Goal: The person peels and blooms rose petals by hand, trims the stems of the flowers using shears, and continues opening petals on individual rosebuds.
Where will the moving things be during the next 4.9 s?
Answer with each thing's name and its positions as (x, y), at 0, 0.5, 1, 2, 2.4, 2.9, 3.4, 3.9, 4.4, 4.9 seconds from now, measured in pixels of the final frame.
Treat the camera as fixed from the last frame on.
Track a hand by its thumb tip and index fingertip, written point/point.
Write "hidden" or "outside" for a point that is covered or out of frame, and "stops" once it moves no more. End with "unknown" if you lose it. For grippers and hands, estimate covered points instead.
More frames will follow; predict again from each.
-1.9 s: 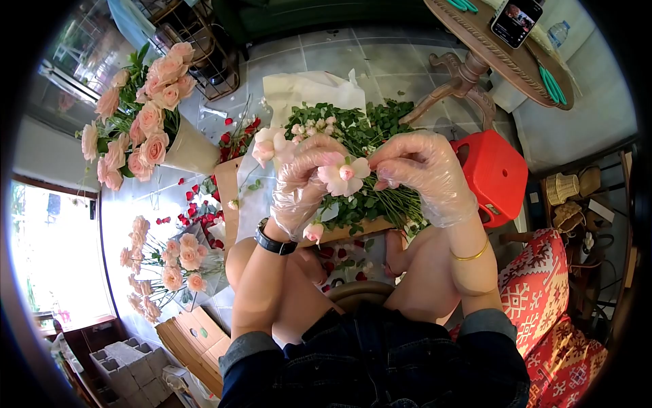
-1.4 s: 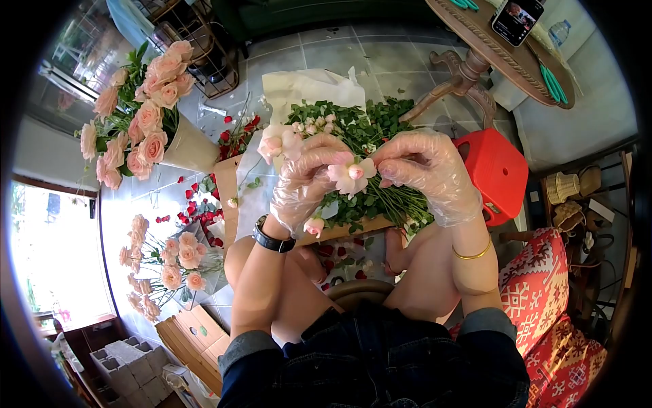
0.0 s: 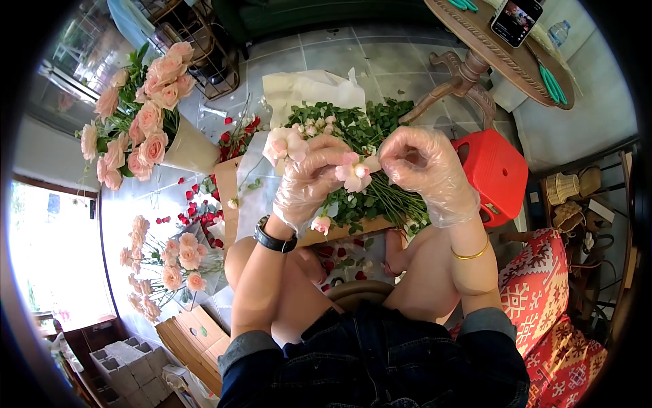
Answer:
pink spray rose stem with opened petals: (320, 171) (305, 157) (322, 140) (316, 135) (312, 129) (326, 125) (312, 145) (324, 136) (318, 139) (352, 128)
left hand: (351, 174)/(356, 160) (329, 150)/(325, 133) (326, 137)/(328, 123) (344, 152)/(340, 140) (348, 157)/(349, 148) (354, 164)/(352, 155) (356, 165)/(355, 156) (358, 168)/(354, 161) (355, 169)/(351, 161) (352, 163)/(357, 157)
right hand: (387, 163)/(388, 164) (388, 156)/(384, 144) (341, 190)/(342, 176) (391, 146)/(373, 128) (380, 148)/(373, 132) (373, 156)/(371, 131) (376, 157)/(373, 152) (374, 167)/(371, 164) (377, 155)/(371, 162) (380, 155)/(374, 146)

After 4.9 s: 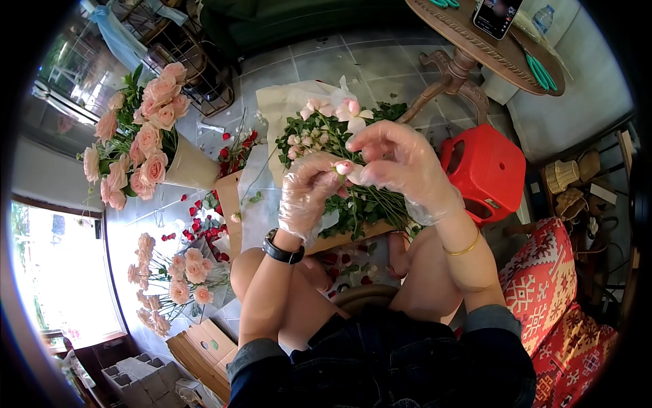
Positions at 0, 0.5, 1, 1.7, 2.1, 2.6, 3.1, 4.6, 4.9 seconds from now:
pink spray rose stem with opened petals: (336, 138) (345, 138) (349, 141) (354, 145) (354, 149) (355, 151) (361, 162) (341, 210) (341, 215)
left hand: (340, 172)/(345, 165) (343, 177)/(347, 167) (345, 177)/(350, 172) (346, 180)/(348, 173) (343, 185)/(344, 180) (340, 184)/(342, 177) (344, 190)/(345, 183) (337, 181)/(339, 175) (347, 181)/(345, 177)
right hand: (363, 162)/(357, 154) (369, 169)/(363, 157) (368, 162)/(374, 157) (369, 167)/(374, 150) (374, 169)/(375, 160) (366, 171)/(360, 154) (367, 179)/(371, 181) (362, 178)/(359, 164) (364, 172)/(364, 164)

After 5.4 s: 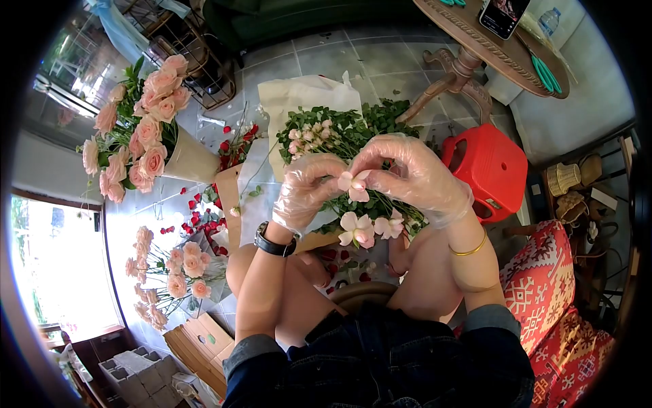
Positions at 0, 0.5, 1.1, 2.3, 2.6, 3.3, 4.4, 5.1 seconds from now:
pink spray rose stem with opened petals: (361, 208) (348, 219) (349, 198) (361, 215) (361, 207) (363, 201) (362, 201) (371, 133)
left hand: (350, 183)/(346, 177) (348, 189)/(345, 181) (329, 172)/(328, 156) (348, 185)/(343, 168) (347, 185)/(343, 168) (345, 180)/(343, 170) (343, 190)/(343, 179) (302, 152)/(303, 146)
right hand: (365, 180)/(360, 170) (363, 170)/(361, 183) (354, 174)/(359, 148) (372, 162)/(376, 151) (359, 189)/(359, 166) (371, 171)/(365, 148) (373, 139)/(358, 168) (329, 190)/(322, 173)

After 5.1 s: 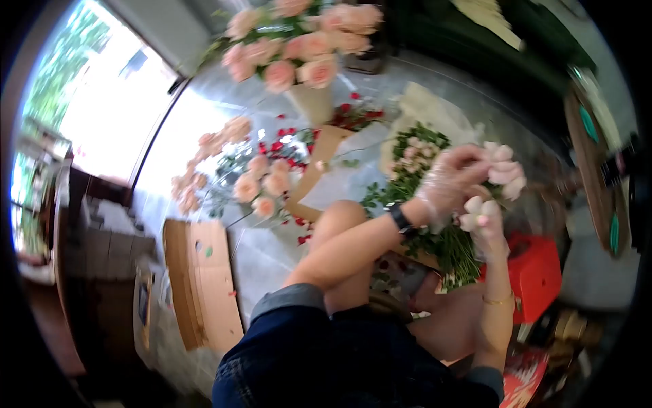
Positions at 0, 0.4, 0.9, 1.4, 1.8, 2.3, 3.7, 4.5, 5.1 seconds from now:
pink spray rose stem with opened petals: (489, 189) (493, 185) (476, 171) (461, 175) (422, 149) (337, 133) (266, 192) stops
bunch of peach spray roses: (262, 186) (262, 186) (275, 179) (214, 140) (205, 152) (201, 162) stops
left hand: (489, 172)/(486, 168) (313, 228)/(319, 226) (277, 197)/(252, 168) (230, 157)/(218, 153) (236, 170)/(208, 169) (239, 210)/(238, 212) (255, 194)/(255, 193) (484, 165)/(479, 156) (463, 146)/(462, 145)
right hand: (470, 208)/(461, 193) (486, 184)/(482, 182) (484, 166)/(478, 166) (471, 165)/(466, 167) (410, 141)/(408, 139) (303, 133)/(301, 129) (479, 201)/(481, 198) (448, 232)/(447, 234) (469, 208)/(469, 199)

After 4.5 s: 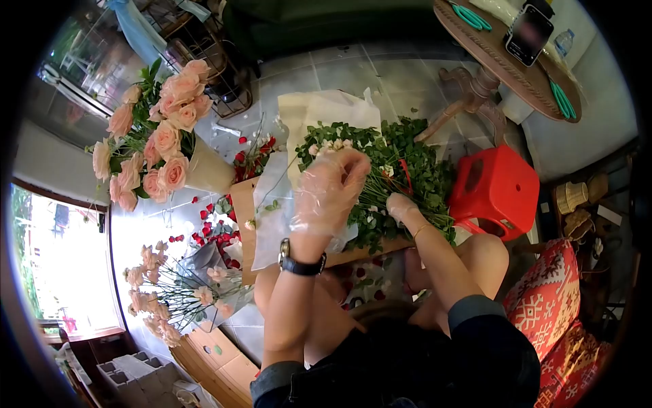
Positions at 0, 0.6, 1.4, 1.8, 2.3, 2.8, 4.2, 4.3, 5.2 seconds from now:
pink spray rose stem with closed buds: hidden (373, 171) (322, 110) (310, 109) (288, 116) (240, 136) (275, 147) (286, 135) (290, 121)
teal-handled shears: (560, 97) (560, 97) (560, 97) (560, 97) (554, 88) (553, 130) (385, 220) (387, 217) (376, 222)
left hand: (362, 163)/(353, 153) (328, 157)/(330, 153) (357, 158)/(349, 142) (368, 167)/(356, 131) (321, 149)/(330, 144) (278, 137)/(293, 158) (307, 166)/(313, 177) (316, 154)/(321, 155) (300, 136)/(308, 137)
right hand: (394, 210)/(394, 212) (395, 182)/(391, 173) (394, 167)/(386, 152) (382, 181)/(379, 171) (561, 101)/(565, 100) (549, 146)/(551, 137) (372, 241)/(424, 237) (375, 232)/(418, 233) (362, 233)/(403, 239)

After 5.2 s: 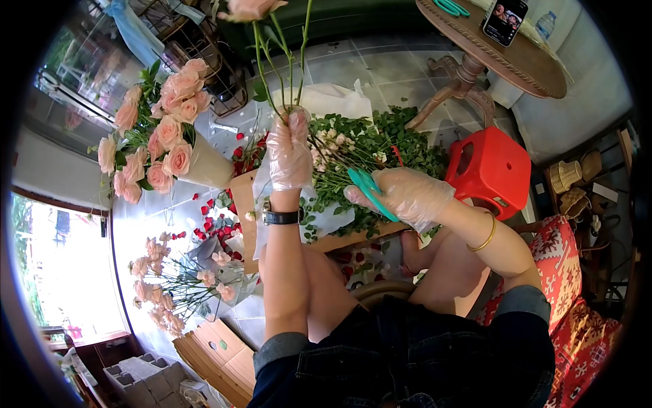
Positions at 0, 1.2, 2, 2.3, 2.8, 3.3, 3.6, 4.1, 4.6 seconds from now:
pink spray rose stem with closed buds: (284, 102) (280, 94) (323, 94) (316, 94) (314, 99) (305, 99) (291, 98) (302, 102) (397, 69)
teal-handled shears: (365, 188) (479, 140) (542, 73) (537, 64) (540, 75) stops
single pink rose: hidden hidden hidden hidden hidden hidden hidden (326, 51) (288, 75)
left hand: (293, 115)/(300, 116) (311, 119)/(318, 127) (341, 121)/(347, 133) (337, 123)/(342, 133) (334, 126)/(341, 136) (330, 126)/(340, 133) (327, 126)/(334, 130) (367, 135)/(357, 122) (313, 123)/(329, 115)
right hand: (352, 195)/(393, 204) (479, 142)/(470, 146) (545, 79)/(551, 90) (536, 62)/(536, 61) unknown

